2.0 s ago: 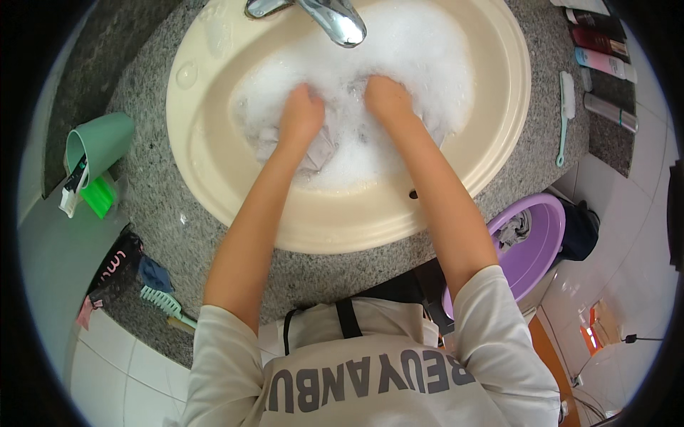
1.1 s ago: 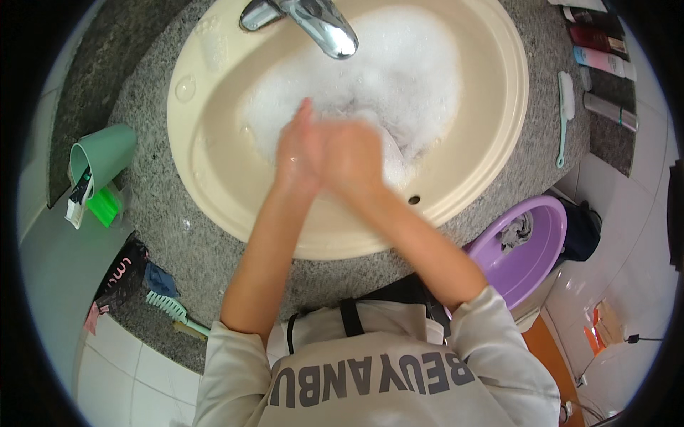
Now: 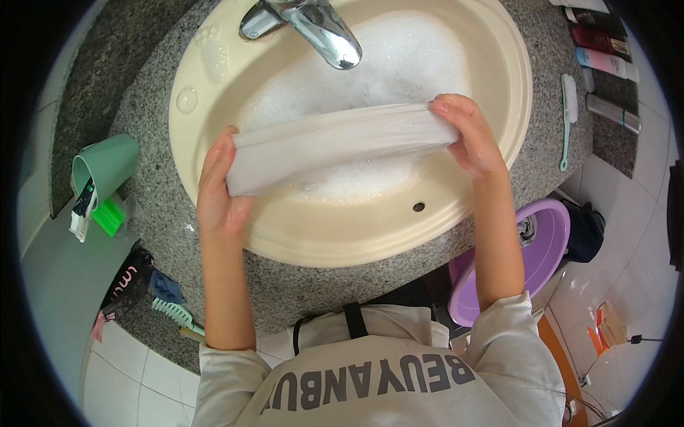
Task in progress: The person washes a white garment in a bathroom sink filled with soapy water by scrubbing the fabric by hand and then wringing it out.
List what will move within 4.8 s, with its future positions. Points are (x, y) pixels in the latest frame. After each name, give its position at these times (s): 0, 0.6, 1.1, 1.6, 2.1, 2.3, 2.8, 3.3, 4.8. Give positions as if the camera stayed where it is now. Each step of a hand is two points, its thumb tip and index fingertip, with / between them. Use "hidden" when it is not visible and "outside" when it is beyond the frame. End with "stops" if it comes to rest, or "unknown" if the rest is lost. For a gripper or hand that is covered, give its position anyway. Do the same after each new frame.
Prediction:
white garment: (340, 142) (348, 130) (337, 130) (348, 163) (342, 170) (339, 177) (330, 142) (344, 157) (347, 179)
left hand: (225, 136)/(238, 128) (323, 130)/(319, 133) (323, 105)/(333, 107) (325, 117)/(341, 120) (320, 119)/(337, 122) (318, 119)/(339, 129) (291, 126)/(291, 149) (327, 150)/(318, 150) (322, 120)/(338, 120)
right hand: (433, 106)/(423, 113) (377, 100)/(385, 101) (351, 125)/(363, 126) (344, 110)/(348, 134) (325, 112)/(339, 139) (314, 131)/(328, 138) (364, 123)/(367, 125) (372, 124)/(382, 115) (321, 122)/(334, 147)

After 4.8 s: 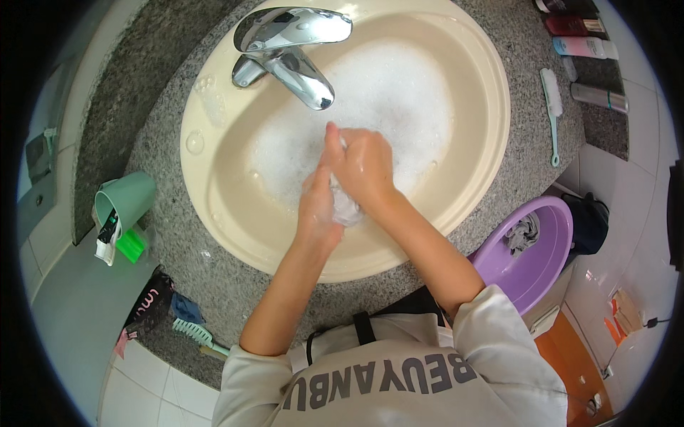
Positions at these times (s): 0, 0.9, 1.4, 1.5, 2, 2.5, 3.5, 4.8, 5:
white garment: (344, 201) (328, 166) (338, 177) (331, 164) (329, 208) (342, 197) (340, 172) (341, 172) (345, 168)
left hand: (317, 150)/(333, 148) (289, 158)/(301, 165) (309, 170)/(307, 169) (307, 162)/(307, 160) (308, 160)/(331, 158) (317, 154)/(337, 158) (328, 180)/(320, 164) (301, 175)/(301, 175) (304, 179)/(304, 181)
right hand: (316, 152)/(331, 173) (356, 138)/(362, 143) (356, 150)/(358, 149) (357, 139)/(358, 139) (304, 171)/(325, 186) (339, 131)/(348, 156) (363, 158)/(352, 137) (374, 168)/(374, 161) (376, 159)/(375, 156)

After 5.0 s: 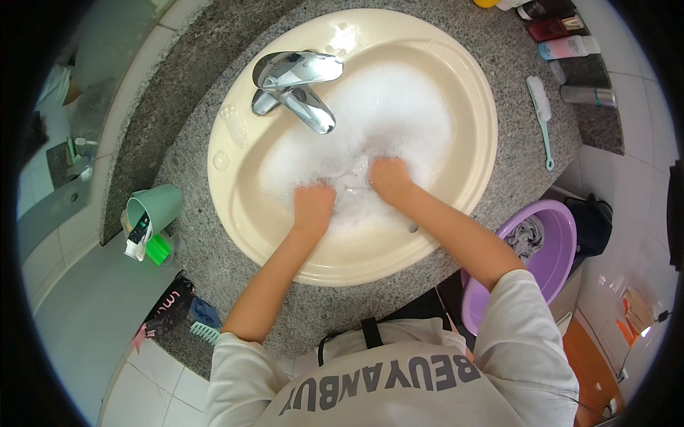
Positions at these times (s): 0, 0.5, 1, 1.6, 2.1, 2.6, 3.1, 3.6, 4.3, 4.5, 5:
white garment: (353, 184) (345, 192) (348, 284) hidden (350, 170) (352, 163) (336, 193) (299, 381) (348, 254) (356, 165) (348, 174)
left hand: (316, 195)/(317, 196) (274, 219)/(275, 209) (173, 290)/(177, 266) unknown
right hand: (381, 175)/(380, 172) (422, 172)/(409, 160) (565, 194)/(552, 173) unknown

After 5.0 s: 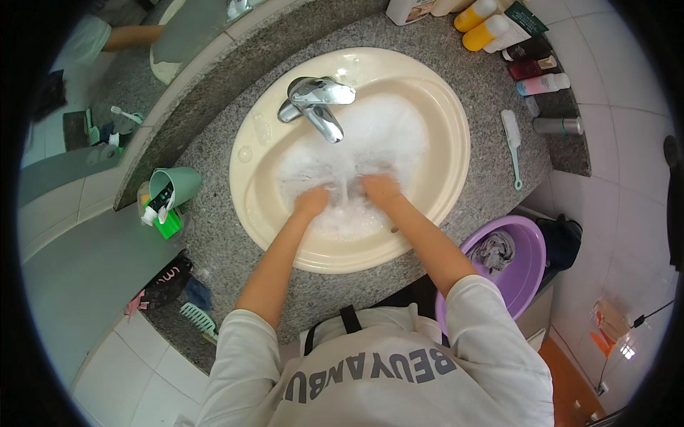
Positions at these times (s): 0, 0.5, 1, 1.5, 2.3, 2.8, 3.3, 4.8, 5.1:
white garment: (344, 184) (339, 184) (310, 183) (297, 176) (377, 150) (370, 187) (375, 203) (340, 199) (316, 206)
left hand: (328, 199)/(328, 191) (339, 208)/(338, 191) (315, 224)/(312, 177) (223, 210)/(217, 185) (322, 156)/(316, 129) (367, 228)/(336, 144) (351, 205)/(336, 172) (335, 228)/(333, 193) (308, 232)/(296, 214)
right hand: (368, 194)/(365, 186) (358, 203)/(359, 187) (317, 238)/(319, 152) (366, 150)/(379, 131) (422, 165)/(435, 129) (374, 192)/(389, 141) (438, 181)/(374, 162) (363, 188)/(352, 184) (363, 190)/(366, 154)

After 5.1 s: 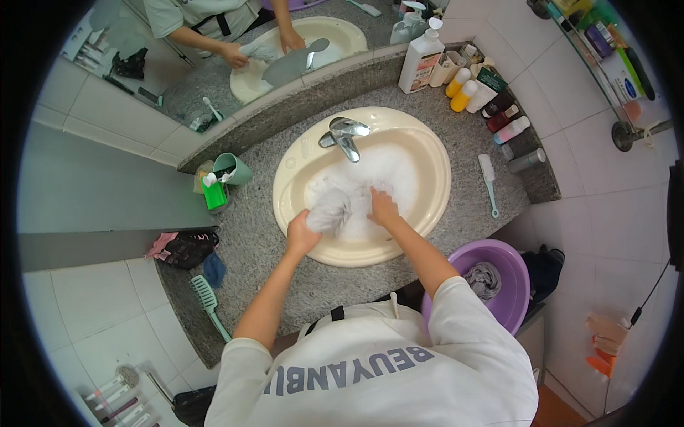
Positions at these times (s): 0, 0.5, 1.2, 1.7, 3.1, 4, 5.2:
white garment: (329, 211) (333, 230) (336, 230) (340, 234) stops
left hand: (320, 230)/(314, 216) (320, 244)/(317, 235) (322, 244)/(320, 234) stops
right hand: (367, 215)/(371, 186) (370, 213)/(372, 212) (363, 231)/(366, 228) (372, 241)/(376, 241) (363, 240)/(370, 238) stops

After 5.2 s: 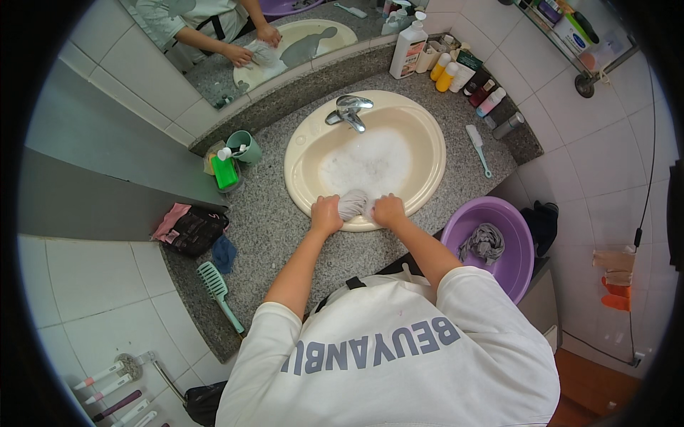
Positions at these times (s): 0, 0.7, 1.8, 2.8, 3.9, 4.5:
right hand: (373, 210)/(380, 208) (372, 210)/(380, 207) (372, 210)/(381, 207) (372, 210)/(380, 207) (390, 146)/(386, 141) (355, 111)/(349, 103)

